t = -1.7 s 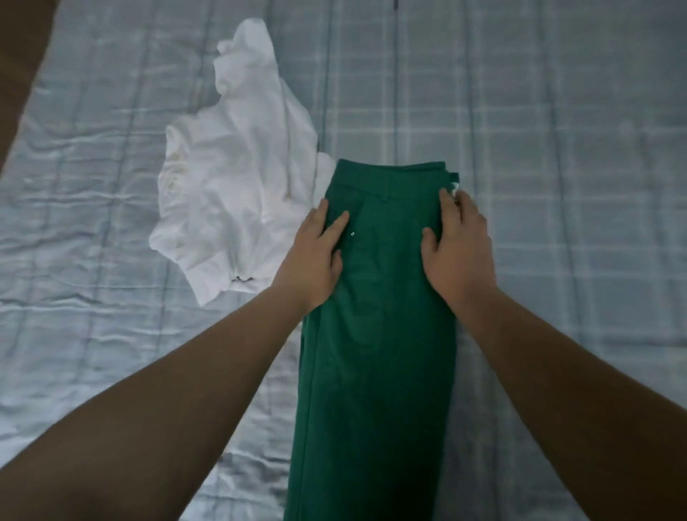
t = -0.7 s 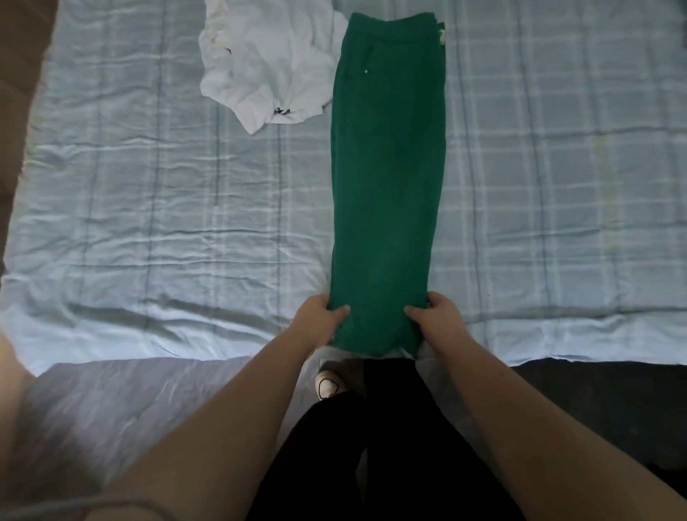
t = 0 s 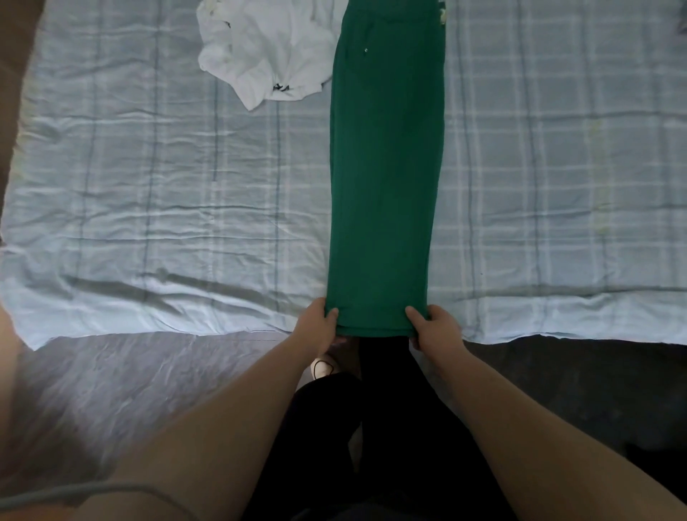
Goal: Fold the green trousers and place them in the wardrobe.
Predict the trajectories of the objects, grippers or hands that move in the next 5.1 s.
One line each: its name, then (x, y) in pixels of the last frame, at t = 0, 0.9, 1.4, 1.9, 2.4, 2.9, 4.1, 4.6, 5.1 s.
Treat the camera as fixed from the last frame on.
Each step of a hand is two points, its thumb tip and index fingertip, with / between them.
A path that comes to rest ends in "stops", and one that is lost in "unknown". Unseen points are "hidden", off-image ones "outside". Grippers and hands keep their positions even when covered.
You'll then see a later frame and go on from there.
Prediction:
green trousers: (386, 167) (385, 248) (406, 103) (386, 131) (384, 142) (386, 141) (384, 137) (386, 159) (385, 212)
left hand: (335, 310)/(335, 308) (297, 363)/(313, 366) (303, 94)/(337, 108) (344, 41)/(354, 56) (357, 71)/(367, 57) (358, 58)/(356, 38) (347, 221)/(354, 190) (320, 230)/(351, 204) (325, 282)/(354, 262)
right hand: (407, 306)/(412, 321) (464, 378)/(457, 382) (507, 120)/(479, 119) (440, 54)/(425, 58) (418, 78)/(416, 62) (430, 60)/(431, 49) (407, 228)/(404, 195) (438, 235)/(420, 211) (430, 289)/(407, 262)

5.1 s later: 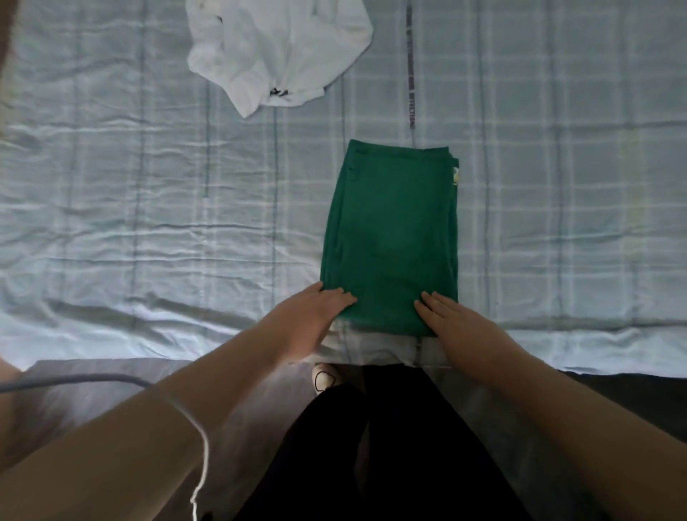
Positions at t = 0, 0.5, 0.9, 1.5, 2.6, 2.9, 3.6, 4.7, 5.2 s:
green trousers: (393, 238) (406, 180) (403, 182) (403, 187) (369, 130) outside hidden hidden outside
left hand: (325, 316)/(358, 294) (352, 144)/(355, 136) (360, 135)/(349, 116) (388, 195)/(384, 163) (291, 125)/(289, 118) outside unknown
right hand: (442, 328)/(416, 293) (474, 155)/(461, 148) (462, 147)/(467, 136) (413, 196)/(417, 163) (438, 96)/(436, 73) outside unknown

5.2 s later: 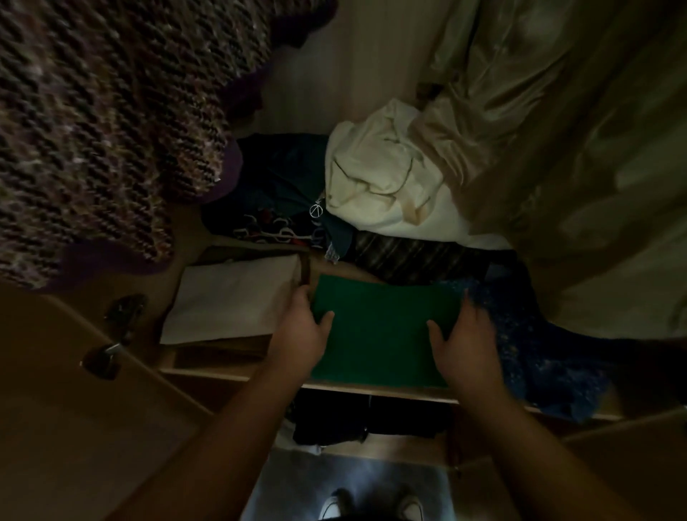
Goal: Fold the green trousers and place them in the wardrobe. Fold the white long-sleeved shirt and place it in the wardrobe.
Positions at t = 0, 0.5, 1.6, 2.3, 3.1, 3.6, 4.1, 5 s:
left hand: (330, 310)/(314, 292) (372, 321)/(365, 290) outside unknown
right hand: (432, 322)/(461, 301) (394, 322)/(403, 296) outside unknown

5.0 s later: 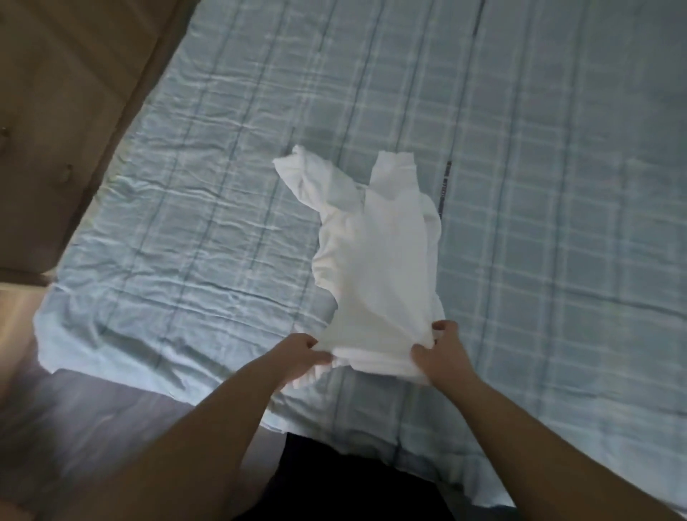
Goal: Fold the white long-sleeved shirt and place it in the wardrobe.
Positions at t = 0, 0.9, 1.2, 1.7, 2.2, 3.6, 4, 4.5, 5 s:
white long-sleeved shirt: (376, 274) (299, 224) (208, 164) (286, 59) (304, 160) (549, 223) outside outside hidden
left hand: (331, 359)/(324, 359) (229, 2)/outside unknown
right hand: (412, 348)/(429, 329) (424, 213)/(426, 184) (9, 8)/(242, 28) outside unknown

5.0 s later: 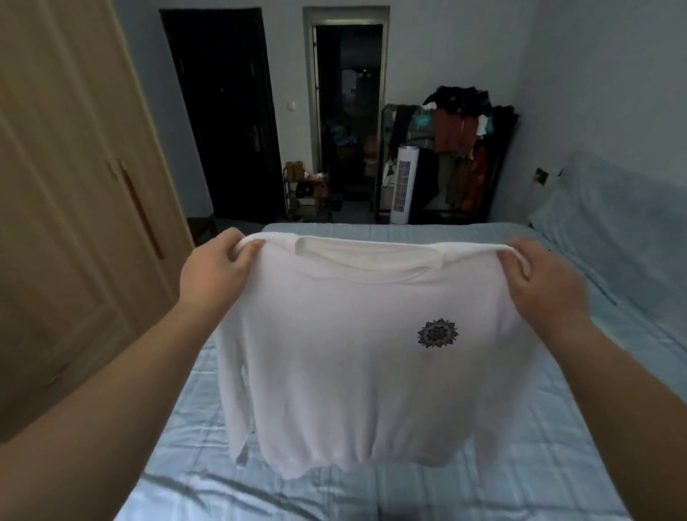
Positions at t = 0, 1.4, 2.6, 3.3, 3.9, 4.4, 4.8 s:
white long-sleeved shirt: (367, 354) (381, 363) (382, 385) (381, 385) (378, 392) (378, 392) (394, 382)
left hand: (254, 239)/(247, 256) (343, 320)/(335, 322) (331, 445)/(330, 430) (312, 447)/(311, 452) (312, 456)/(304, 450) (452, 424)/(450, 421) (485, 412)/(481, 421)
right hand: (505, 250)/(503, 259) (419, 320)/(426, 325) (437, 455)/(443, 450) (447, 446)/(458, 456) (468, 460)/(469, 464) (474, 432)/(476, 424) (488, 416)/(484, 408)

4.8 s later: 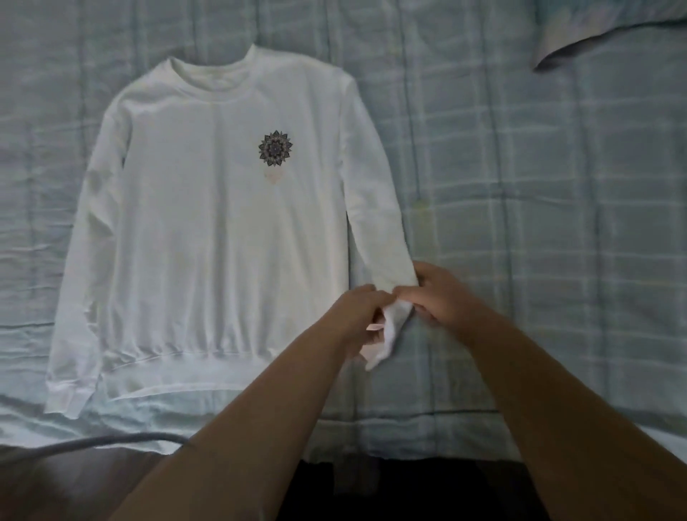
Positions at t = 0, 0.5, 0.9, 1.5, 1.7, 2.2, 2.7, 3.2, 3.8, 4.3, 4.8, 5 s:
white long-sleeved shirt: (228, 231) (243, 218) (267, 211) (316, 188) (309, 192) (215, 195) (171, 207) (182, 210) (118, 234) (83, 256) outside outside
left hand: (394, 286)/(388, 295) (503, 266)/(513, 265) (500, 243)/(506, 240) (534, 185)/(536, 180) (525, 198)/(537, 181) (396, 124)/(423, 148) (114, 141)/(115, 130) (125, 172)/(116, 165) (39, 320)/(41, 306) (19, 358)/(26, 361) outside outside
right hand: (398, 295)/(391, 283) (538, 284)/(521, 272) (612, 275)/(623, 289) (672, 285)/(675, 287) (645, 282)/(648, 288) (433, 153)/(404, 144) (214, 160)/(232, 130) (223, 170)/(233, 139) (68, 283)/(57, 262) (86, 312)/(61, 289) outside outside

